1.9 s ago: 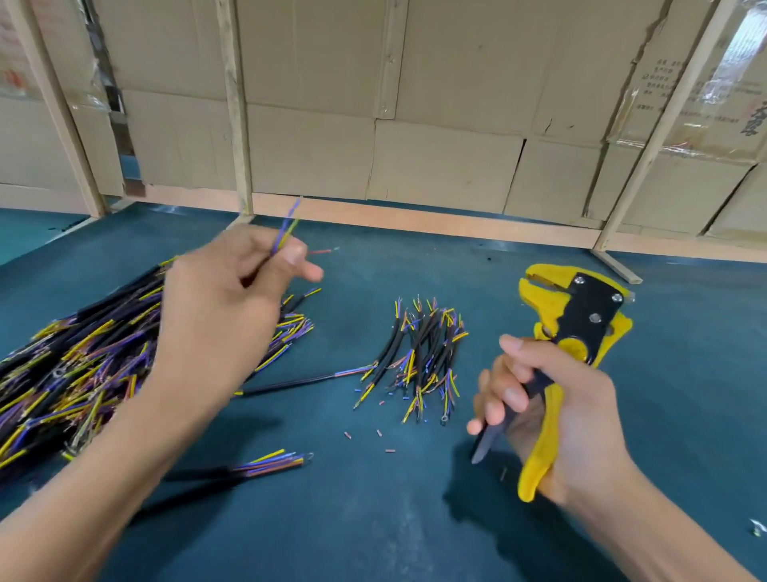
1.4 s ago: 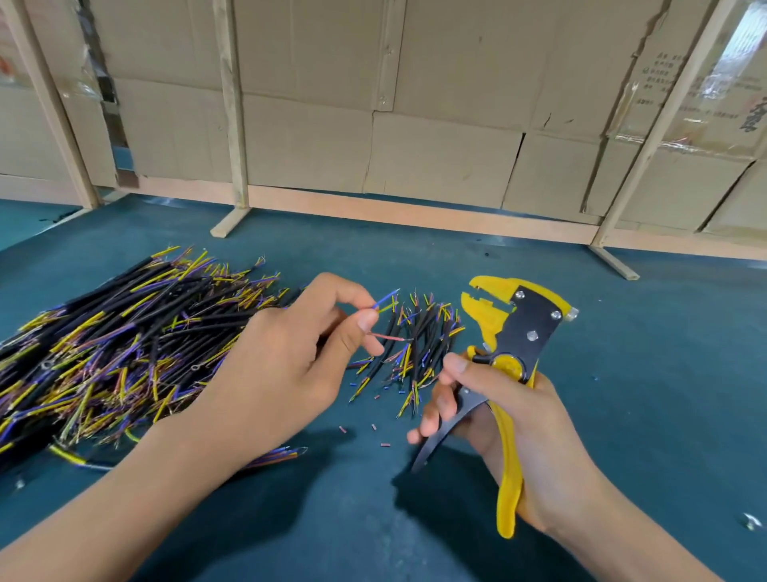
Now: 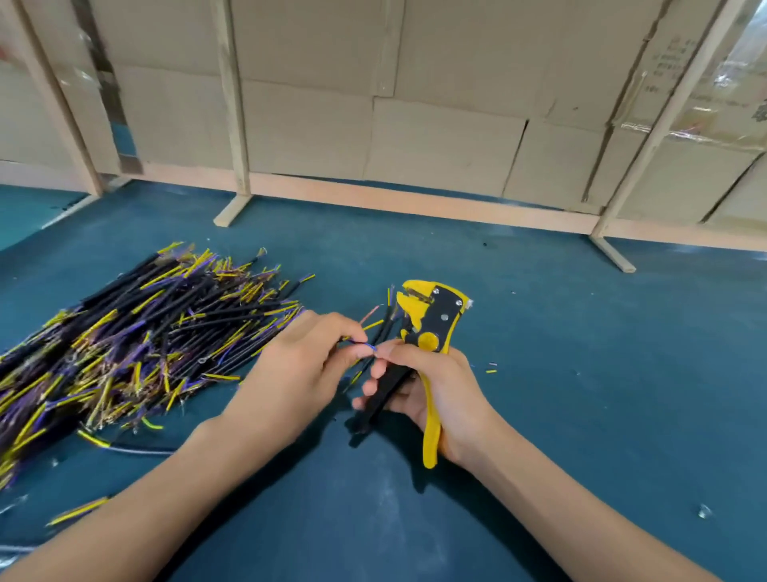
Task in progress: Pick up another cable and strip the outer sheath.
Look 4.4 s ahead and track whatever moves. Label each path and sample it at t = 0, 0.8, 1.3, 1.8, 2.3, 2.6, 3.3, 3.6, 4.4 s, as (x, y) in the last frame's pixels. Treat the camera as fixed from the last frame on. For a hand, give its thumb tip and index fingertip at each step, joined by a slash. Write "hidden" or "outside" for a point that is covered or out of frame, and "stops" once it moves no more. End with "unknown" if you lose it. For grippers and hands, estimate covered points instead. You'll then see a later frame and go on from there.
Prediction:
yellow and black wire stripper: (428, 343) (430, 371) (429, 372) (426, 373) (428, 375) (430, 374) (432, 368) (442, 366) (468, 345)
short black three-wire cable: (348, 340) (351, 321) (348, 318) (346, 313) (348, 311) (349, 311) (348, 312) (322, 292) (367, 345)
left hand: (359, 346)/(356, 337) (351, 330)/(364, 322) (350, 325)/(363, 314) (349, 323)/(363, 310) (340, 321)/(366, 309) (339, 319)/(367, 310) (343, 320)/(366, 310) (316, 305)/(339, 292) (379, 349)/(390, 300)
right hand: (371, 353)/(369, 362) (379, 396)/(381, 413) (377, 397)/(381, 415) (379, 403)/(388, 420) (379, 402)/(395, 421) (380, 403)/(402, 416) (383, 401)/(412, 412) (391, 392)/(416, 408) (412, 351)/(406, 343)

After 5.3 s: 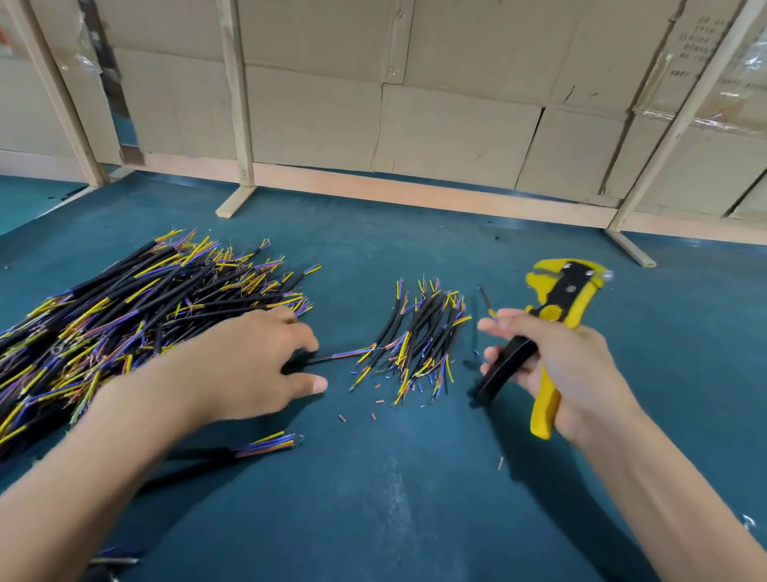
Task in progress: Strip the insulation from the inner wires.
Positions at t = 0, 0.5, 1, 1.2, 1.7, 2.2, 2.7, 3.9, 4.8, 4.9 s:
yellow and black wire stripper: (550, 317) (498, 348) (499, 345) (496, 351) (519, 322) (520, 323) (500, 337) (492, 355) (460, 388) (459, 387)
short black three-wire cable: (302, 362) (341, 321) (368, 330) (363, 322) (388, 379) (392, 413) (353, 395) (366, 326) (316, 317) (313, 318)
left hand: (325, 379)/(314, 354) (325, 326)/(347, 310) (369, 324)/(395, 292) (366, 317)/(390, 270) (402, 373)/(430, 317) (412, 393)/(445, 366) (403, 348)/(409, 353) (378, 327)/(382, 325) (325, 301)/(339, 292) (324, 296)/(339, 289)
right hand: (497, 323)/(497, 322) (461, 345)/(460, 376) (459, 362)/(439, 380) (461, 358)/(437, 380) (461, 316)/(441, 315) (449, 339)/(460, 325) (435, 360)/(445, 337) (430, 356)/(425, 360) (405, 408)/(390, 409) (405, 407)/(390, 406)

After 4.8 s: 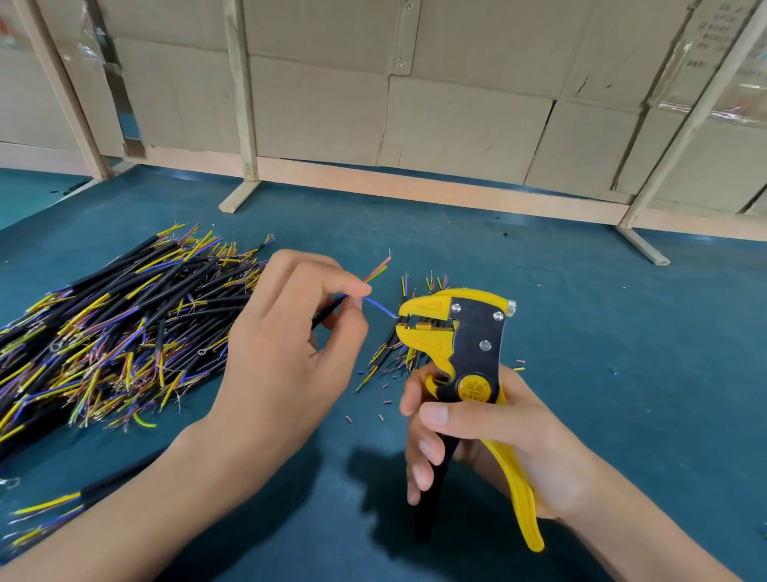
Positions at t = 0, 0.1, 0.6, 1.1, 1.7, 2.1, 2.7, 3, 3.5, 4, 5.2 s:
short black three-wire cable: (324, 313) (320, 314) (344, 320) (370, 317) (379, 316) (376, 316) (342, 308) (262, 268) (337, 311) (355, 312) (356, 316)
left hand: (333, 297)/(348, 288) (332, 292)/(348, 284) (347, 305)/(363, 300) (353, 319)/(377, 311) (363, 323)/(383, 312) (356, 322)/(375, 313) (354, 306)/(381, 314) (285, 237)/(296, 235) (350, 298)/(355, 292) (357, 302)/(365, 299) (354, 302)/(367, 305)
right hand: (418, 409)/(401, 410) (417, 409)/(401, 407) (420, 405)/(400, 403) (414, 409)/(407, 411) (408, 406)/(421, 420) (404, 407)/(436, 434) (405, 395)/(440, 435) (410, 382)/(433, 423) (410, 390)/(421, 409) (403, 406)/(414, 424) (402, 407)/(413, 429)

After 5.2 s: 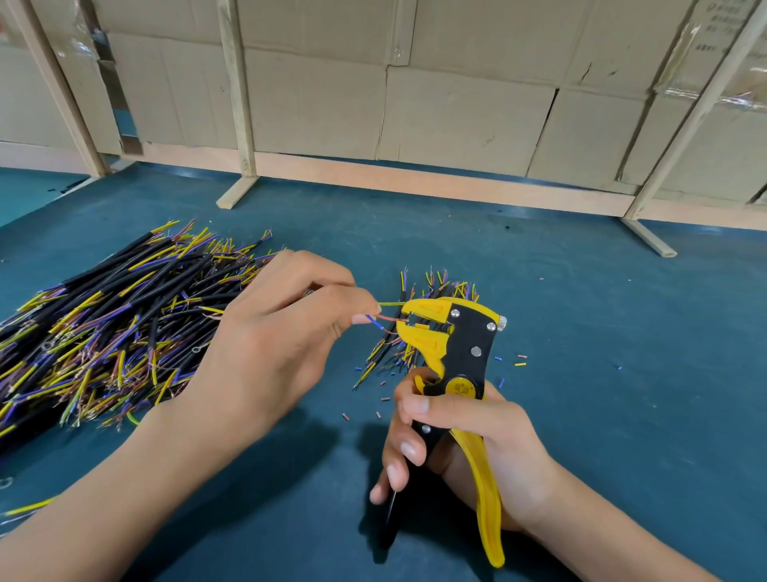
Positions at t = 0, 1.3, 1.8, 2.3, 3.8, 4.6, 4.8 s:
yellow and black wire stripper: (460, 389) (458, 389) (458, 389) (462, 391) (470, 377) (494, 349) (543, 321)
short black three-wire cable: (350, 312) (310, 324) (327, 323) (339, 325) (275, 295) (351, 363) (369, 326)
left hand: (347, 298)/(361, 301) (365, 317)/(364, 323) (371, 313)/(368, 317) (376, 317)/(376, 314) (319, 282)/(330, 274) (388, 381)/(393, 359) (355, 329)/(347, 306)
right hand: (397, 405)/(408, 428) (397, 407)/(411, 430) (395, 409)/(413, 431) (396, 404)/(413, 428) (413, 390)/(374, 381) (426, 371)/(419, 359) (471, 324)/(473, 313)

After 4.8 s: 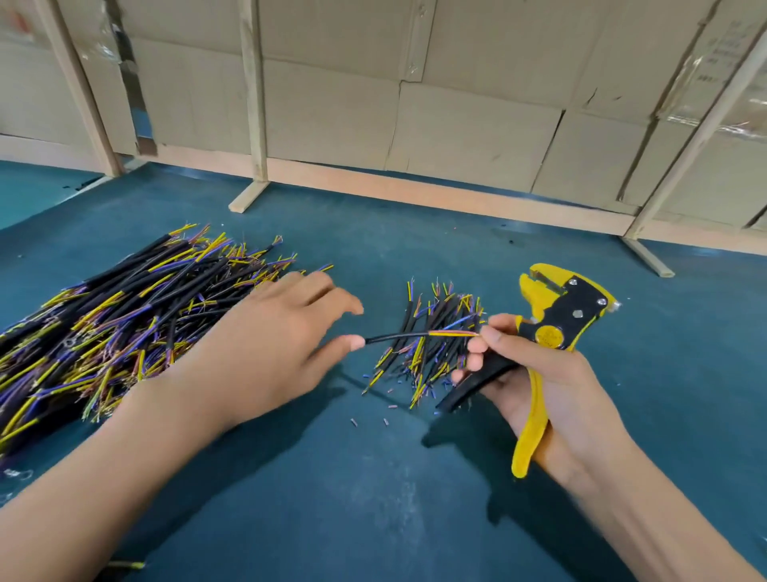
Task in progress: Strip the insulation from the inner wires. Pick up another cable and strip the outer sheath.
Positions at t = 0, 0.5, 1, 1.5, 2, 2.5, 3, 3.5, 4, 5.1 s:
yellow and black wire stripper: (549, 337) (562, 327) (542, 334) (521, 357) (527, 347) (514, 356) (516, 357) (513, 360) (500, 373) (493, 401)
short black three-wire cable: (389, 337) (433, 310) (424, 345) stops
short black three-wire cable: hidden hidden hidden (346, 442) (365, 422) (382, 405) (371, 455) (348, 440) (360, 355) (366, 358)
short black three-wire cable: hidden hidden hidden (344, 433) (342, 361) (365, 362) (278, 364) (278, 364) hidden hidden
left hand: (367, 338)/(359, 315) (300, 381)/(291, 378) (379, 352)/(389, 320) (437, 382)/(430, 355) (397, 353)/(392, 372) (410, 348)/(409, 348) (426, 389)/(432, 389) (413, 351)/(421, 372) (390, 320)/(393, 308) (399, 321)/(386, 294)
right hand: (479, 337)/(482, 326) (508, 324)/(517, 320) (486, 344)/(493, 351) (444, 371)/(449, 372) (458, 357)/(472, 355) (437, 379)/(455, 365) (449, 374)/(455, 362) (440, 388)/(457, 360) (433, 381)/(440, 393) (416, 413)/(445, 445)

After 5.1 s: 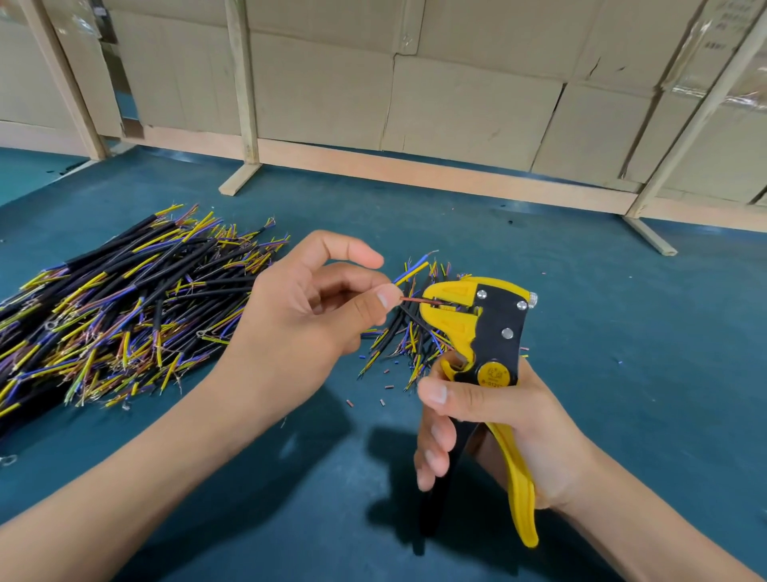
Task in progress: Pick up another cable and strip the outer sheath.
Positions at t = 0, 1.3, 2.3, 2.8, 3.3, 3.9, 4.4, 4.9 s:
yellow and black wire stripper: (493, 376) (471, 370) (505, 335) (470, 358) (469, 369) stops
short black three-wire cable: (354, 324) (360, 300) (317, 302) (334, 300) (337, 296) (331, 294) (346, 297) (347, 296)
left hand: (394, 295)/(379, 268) (369, 283)/(374, 268) (355, 293)/(356, 290) (362, 294)/(367, 286) (357, 300)/(363, 289) (358, 294)/(363, 283) stops
right hand: (412, 390)/(443, 422) (399, 386)/(442, 424) (443, 349)/(415, 296) (416, 400)/(414, 408) (412, 413)/(408, 423) (404, 414)/(402, 420) (406, 411)/(405, 424) (409, 403)/(406, 416)

